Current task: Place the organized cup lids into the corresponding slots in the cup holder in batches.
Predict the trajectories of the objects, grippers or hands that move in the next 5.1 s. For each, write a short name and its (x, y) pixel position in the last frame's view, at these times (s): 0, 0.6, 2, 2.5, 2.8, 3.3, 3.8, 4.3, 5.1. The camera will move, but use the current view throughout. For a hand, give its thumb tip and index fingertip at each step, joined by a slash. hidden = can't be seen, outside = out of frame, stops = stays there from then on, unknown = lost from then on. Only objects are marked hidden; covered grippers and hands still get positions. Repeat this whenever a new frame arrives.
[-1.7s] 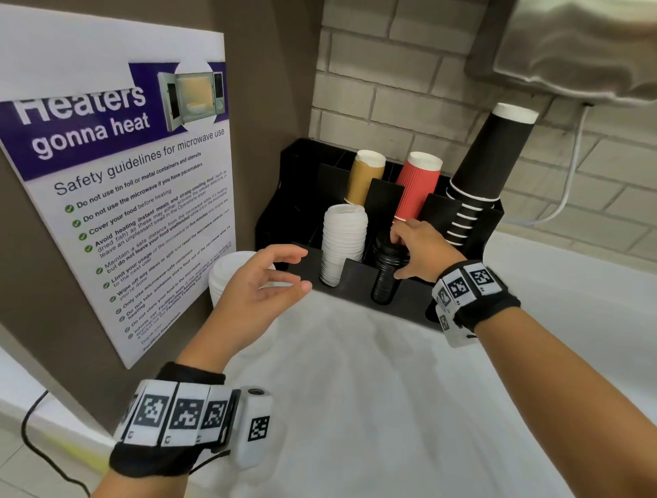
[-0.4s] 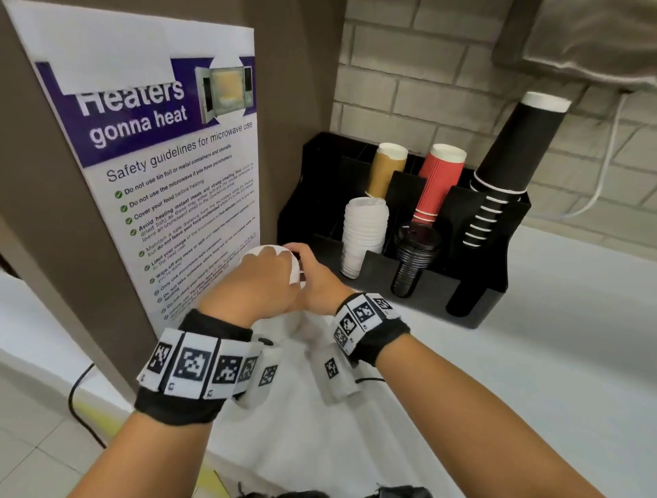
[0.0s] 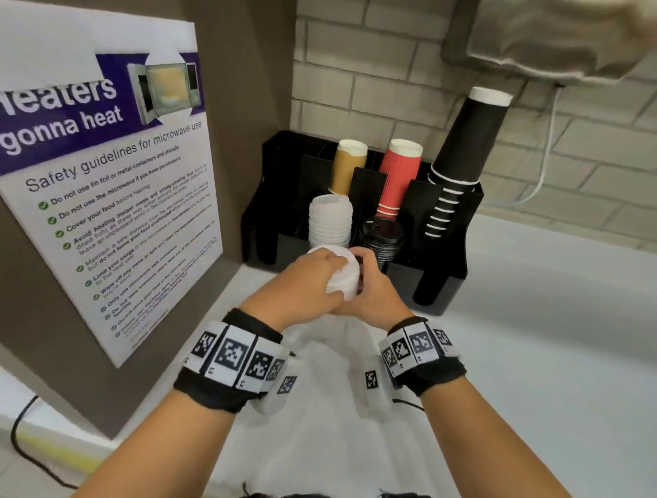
stack of large white cup lids: (337, 279) (366, 295) stops
small batch of white lids: hidden hidden (351, 250) (446, 227) (426, 254) (425, 266) (424, 284) stops
small batch of white lids: hidden hidden hidden hidden hidden hidden hidden (360, 272) (351, 261)
left hand: (340, 294)/(347, 259) (338, 277)/(351, 252) (363, 300)/(333, 220) (293, 263)/(291, 239) (289, 268)/(290, 245) (296, 271)/(297, 251) (291, 272)/(292, 252) (296, 272)/(292, 251) (365, 306)/(338, 234)
right hand: (323, 307)/(345, 253) (364, 292)/(382, 238) (342, 288)/(334, 224) (430, 249)/(444, 208) (427, 282)/(428, 239) (420, 296)/(420, 275) (366, 259)/(376, 235) (348, 298)/(355, 247) (343, 292)/(343, 230)

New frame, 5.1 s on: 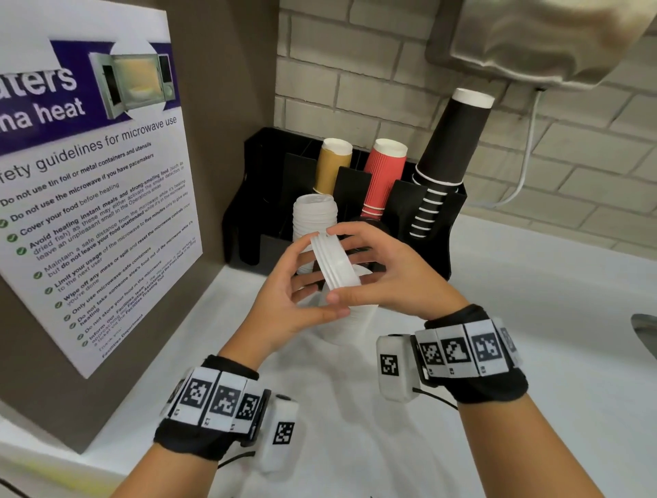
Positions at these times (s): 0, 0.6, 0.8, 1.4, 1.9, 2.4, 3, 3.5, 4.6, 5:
small batch of white lids: (335, 265) (425, 242) (411, 257) (406, 290) (408, 282) (409, 276) (409, 276) (409, 276) hidden hidden
small batch of white lids: hidden hidden hidden hidden hidden (339, 284) (335, 273) (355, 280) (408, 267) (408, 270)
left hand: (350, 310)/(323, 236) (281, 273)/(278, 249) (275, 275)/(275, 252) (278, 277)/(278, 258) (284, 278)/(282, 259) (278, 278)/(279, 258) (351, 323)/(330, 246) (363, 332)/(346, 250) (285, 285)/(285, 264) (288, 285)/(288, 263)
right hand: (327, 296)/(327, 232) (415, 258)/(421, 221) (411, 281)/(403, 240) (408, 308)/(395, 262) (412, 285)/(401, 253) (329, 315)/(329, 263) (324, 294)/(334, 243) (341, 311)/(351, 254) (411, 295)/(403, 256) (408, 302)/(399, 257)

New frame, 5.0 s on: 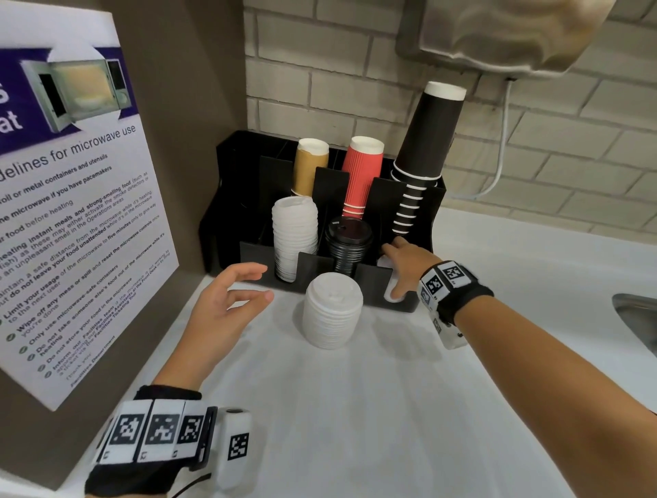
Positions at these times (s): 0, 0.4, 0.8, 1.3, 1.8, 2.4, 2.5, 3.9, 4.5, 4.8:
small batch of white lids: hidden hidden (321, 296) (312, 289) (328, 304) (381, 255) (410, 225) (391, 263) stops
left hand: (269, 293)/(267, 271) (267, 292)/(265, 271) (266, 294)/(265, 273) (333, 327)/(304, 251) (347, 347)/(316, 259) (323, 312)/(307, 259) (307, 299)/(299, 266) (276, 297)/(275, 274) (279, 295)/(278, 272) (275, 297)/(272, 276)
right hand: (395, 300)/(384, 255) (360, 265)/(359, 237) (315, 322)/(311, 272) (301, 307)/(309, 252) (322, 325)/(327, 260) (363, 259)/(388, 217) (391, 230)/(419, 194) (396, 289)/(395, 250) (328, 306)/(335, 272) (309, 326)/(317, 278)

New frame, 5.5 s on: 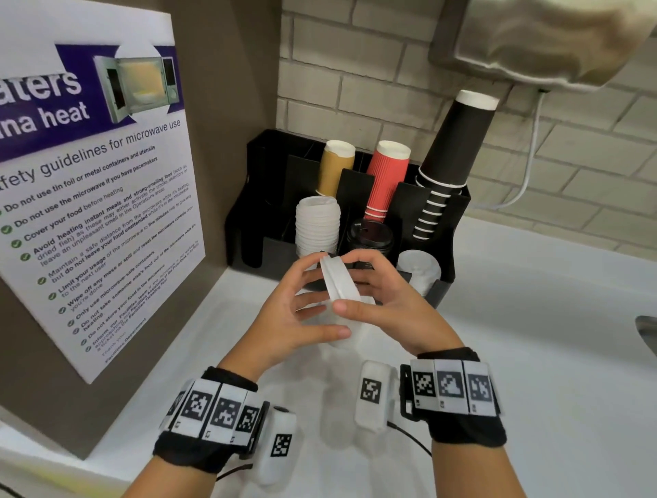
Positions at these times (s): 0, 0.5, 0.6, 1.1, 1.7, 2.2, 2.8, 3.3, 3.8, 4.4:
small batch of white lids: (340, 281) (376, 264) (419, 237) (414, 258) (418, 263) (418, 263) (418, 263) (418, 263) hidden hidden
small batch of white lids: hidden hidden hidden hidden hidden (335, 304) (336, 284) (343, 290) (394, 259) (416, 253)
left hand: (350, 332)/(328, 255) (359, 326)/(333, 250) (334, 306)/(319, 250) (303, 289)/(302, 264) (298, 290)/(300, 269) (292, 289)/(292, 268) (350, 325)/(331, 253) (351, 335)/(336, 257) (335, 318)/(317, 248) (313, 302)/(302, 262)
right hand: (330, 310)/(337, 256) (355, 292)/(368, 238) (396, 249)/(419, 205) (417, 282)/(407, 236) (407, 272)/(404, 225) (325, 329)/(328, 281) (321, 303)/(329, 258) (332, 317)/(339, 262) (379, 273)/(393, 226) (416, 274)/(410, 230)

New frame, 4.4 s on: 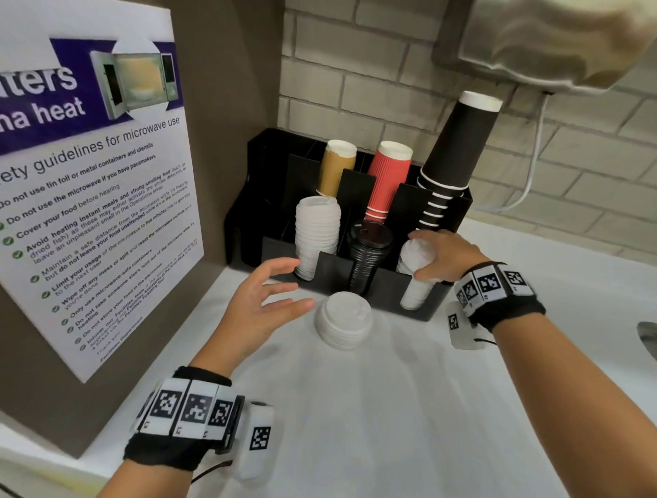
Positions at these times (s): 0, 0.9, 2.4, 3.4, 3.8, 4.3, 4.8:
small batch of white lids: hidden hidden (355, 287) (419, 255) (421, 261) stops
small batch of white lids: hidden hidden hidden hidden hidden (333, 316) (340, 290)
left hand: (311, 304)/(301, 263) (306, 300)/(298, 265) (353, 335)/(335, 253) (302, 292)/(301, 268) (296, 291)/(295, 268) (292, 290)/(291, 268) (344, 331)/(325, 260)
right hand: (416, 277)/(411, 232) (393, 275)/(392, 231) (331, 318)/(338, 255) (413, 275)/(415, 230) (379, 277)/(379, 233) (332, 347)/(327, 296) (327, 317)/(326, 261)

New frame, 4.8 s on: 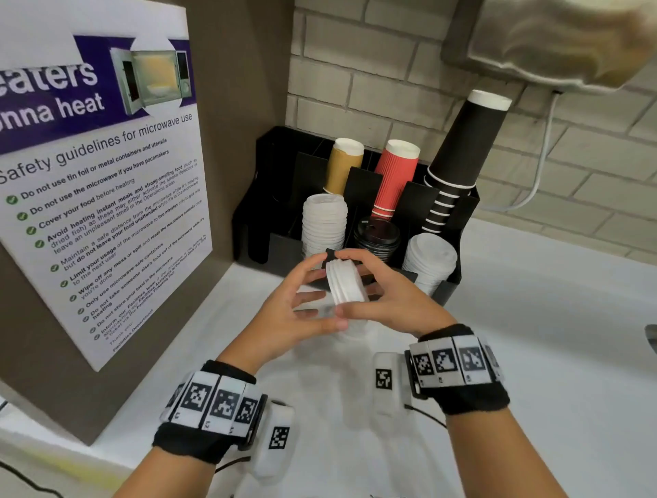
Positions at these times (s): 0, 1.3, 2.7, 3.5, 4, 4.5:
stack of large white cup lids: (355, 320) (355, 320) (355, 320) (355, 320) (346, 320) (351, 300)
small batch of white lids: (346, 285) (463, 233) (428, 250) (434, 250) stops
left hand: (350, 326)/(331, 256) (325, 300)/(316, 261) (311, 296)/(312, 272) (311, 294)/(313, 271) (316, 292)/(317, 269) (350, 334)/(339, 268)
right hand: (333, 312)/(332, 257) (442, 248)/(454, 205) (411, 256)/(423, 222) (407, 257)/(422, 221) (335, 344)/(334, 295) (333, 319)/(335, 273)

